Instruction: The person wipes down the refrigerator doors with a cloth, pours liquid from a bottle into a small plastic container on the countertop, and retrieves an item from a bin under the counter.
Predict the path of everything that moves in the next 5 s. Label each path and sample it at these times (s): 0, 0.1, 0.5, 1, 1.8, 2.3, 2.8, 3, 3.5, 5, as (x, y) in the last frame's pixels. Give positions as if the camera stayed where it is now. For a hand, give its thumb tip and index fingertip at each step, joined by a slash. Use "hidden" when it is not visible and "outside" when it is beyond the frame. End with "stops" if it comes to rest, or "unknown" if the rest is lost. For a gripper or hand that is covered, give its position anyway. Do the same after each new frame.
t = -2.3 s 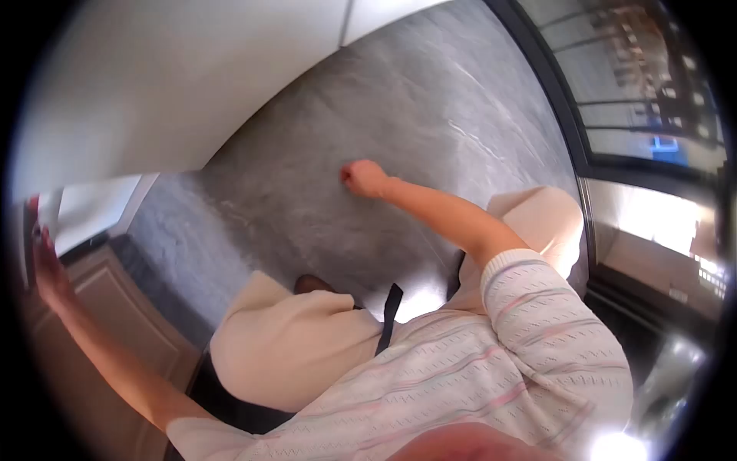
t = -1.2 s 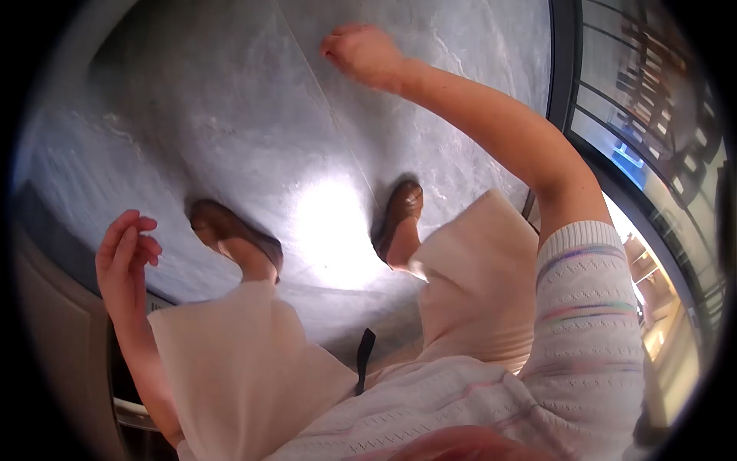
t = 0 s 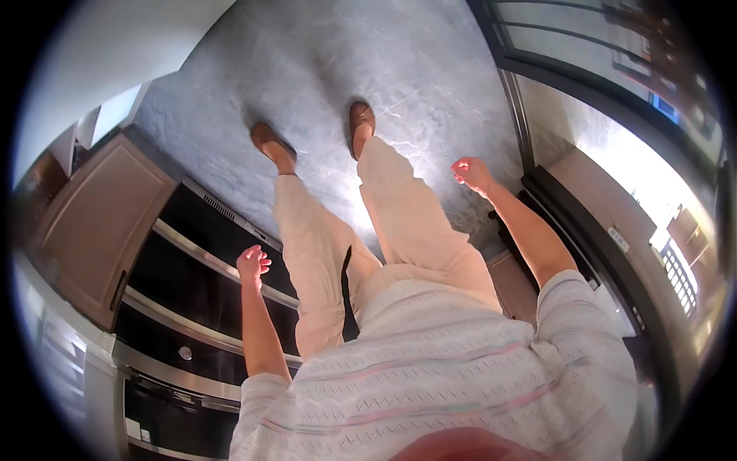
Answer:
left hand: (260, 250)/(260, 246) (267, 250)/(266, 245) (258, 263)/(257, 255) (234, 299)/(231, 288) (352, 319)/(353, 316) (390, 328)/(395, 325) (457, 321)/(456, 317) (460, 328)/(458, 324) (465, 358)/(462, 356) (437, 427)/(436, 433)
right hand: (453, 168)/(453, 172) (470, 181)/(469, 183) (474, 243)/(477, 251) (533, 187)/(528, 178) unknown

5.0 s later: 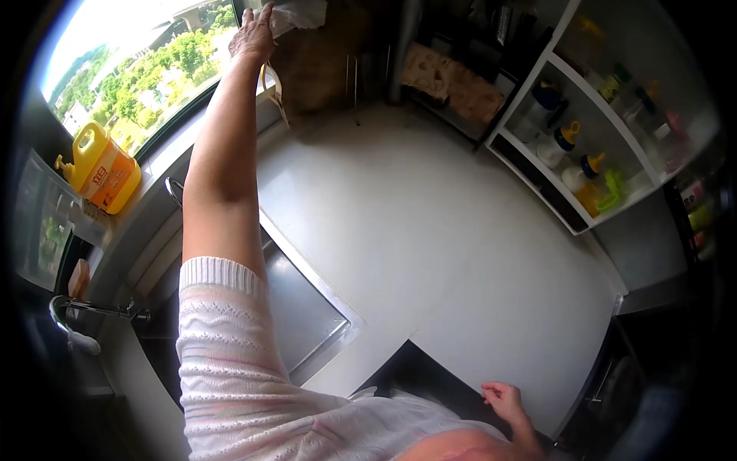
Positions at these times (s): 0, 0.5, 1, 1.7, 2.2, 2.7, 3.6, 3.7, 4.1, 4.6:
white cleaning cloth: (296, 15) (284, 15) (577, 338) outside outside hidden hidden hidden hidden hidden
left hand: (265, 32)/(271, 6) outside (606, 300)/(605, 299) outside outside outside outside outside outside outside
right hand: (486, 391)/(483, 386) (483, 382)/(480, 377) (551, 396)/(571, 372) outside unknown

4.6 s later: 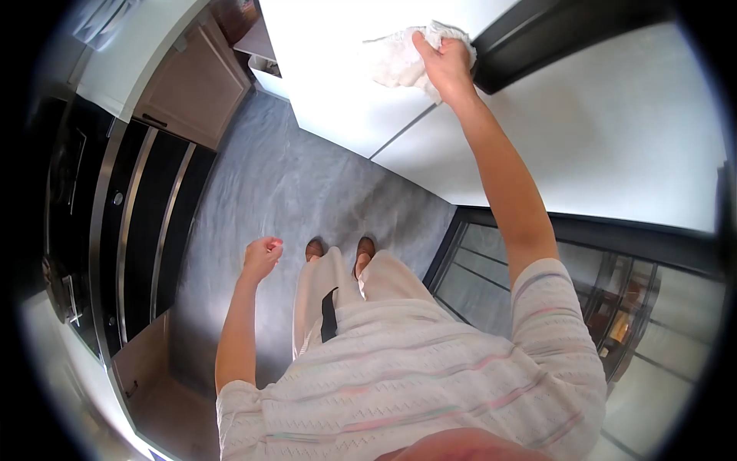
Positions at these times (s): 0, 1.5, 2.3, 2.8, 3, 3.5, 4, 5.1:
white cleaning cloth: (410, 58) (651, 130) hidden hidden hidden hidden hidden hidden
left hand: (278, 248)/(278, 244) (609, 166)/(644, 166) unknown
right hand: (414, 37)/(420, 49) (618, 115)/(619, 105) unknown

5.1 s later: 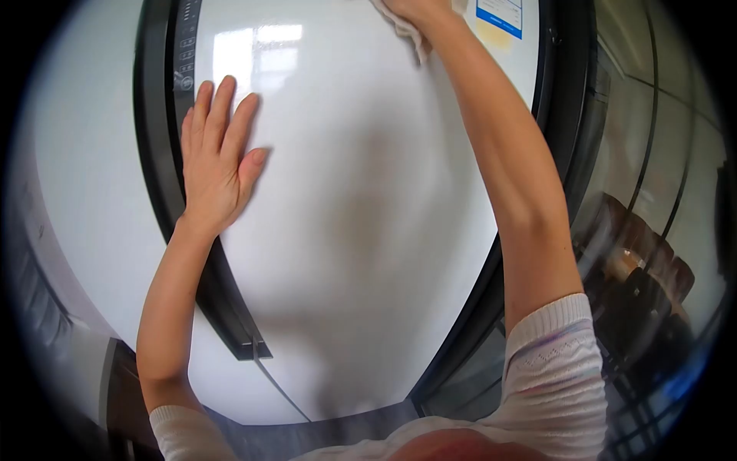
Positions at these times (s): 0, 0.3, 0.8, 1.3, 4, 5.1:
white cleaning cloth: (408, 25) (366, 148) (268, 222) hidden hidden (419, 356)
left hand: (269, 145)/(255, 97) (264, 144)/(249, 90) (190, 165)/(164, 103) unknown
right hand: outside (335, 169)/(346, 123) (254, 235)/(247, 204) unknown

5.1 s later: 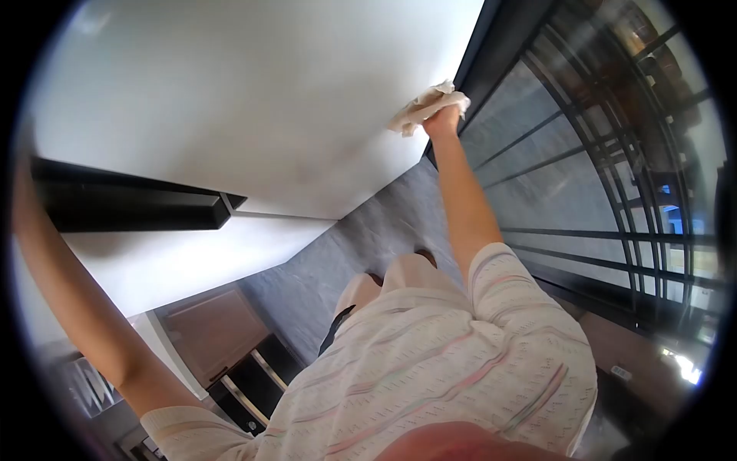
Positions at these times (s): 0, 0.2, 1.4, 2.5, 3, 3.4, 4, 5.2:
white cleaning cloth: (427, 108) (441, 117) (358, 150) (208, 160) (118, 138) hidden hidden hidden
right hand: (449, 90)/(438, 87) (447, 117)/(448, 103) (366, 148)/(338, 136) (278, 143)/(265, 108) (196, 74)/(179, 51) (254, 70)/(230, 55) (373, 34)/(361, 34) (426, 112)/(414, 112)

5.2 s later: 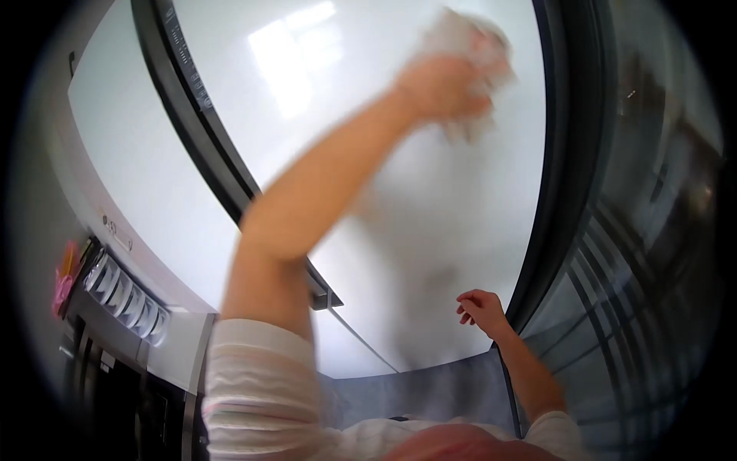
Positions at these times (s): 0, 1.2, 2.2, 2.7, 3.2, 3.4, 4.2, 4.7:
white cleaning cloth: (461, 69) hidden (472, 338) (470, 356) (389, 349) (380, 351) (402, 369) (428, 373)

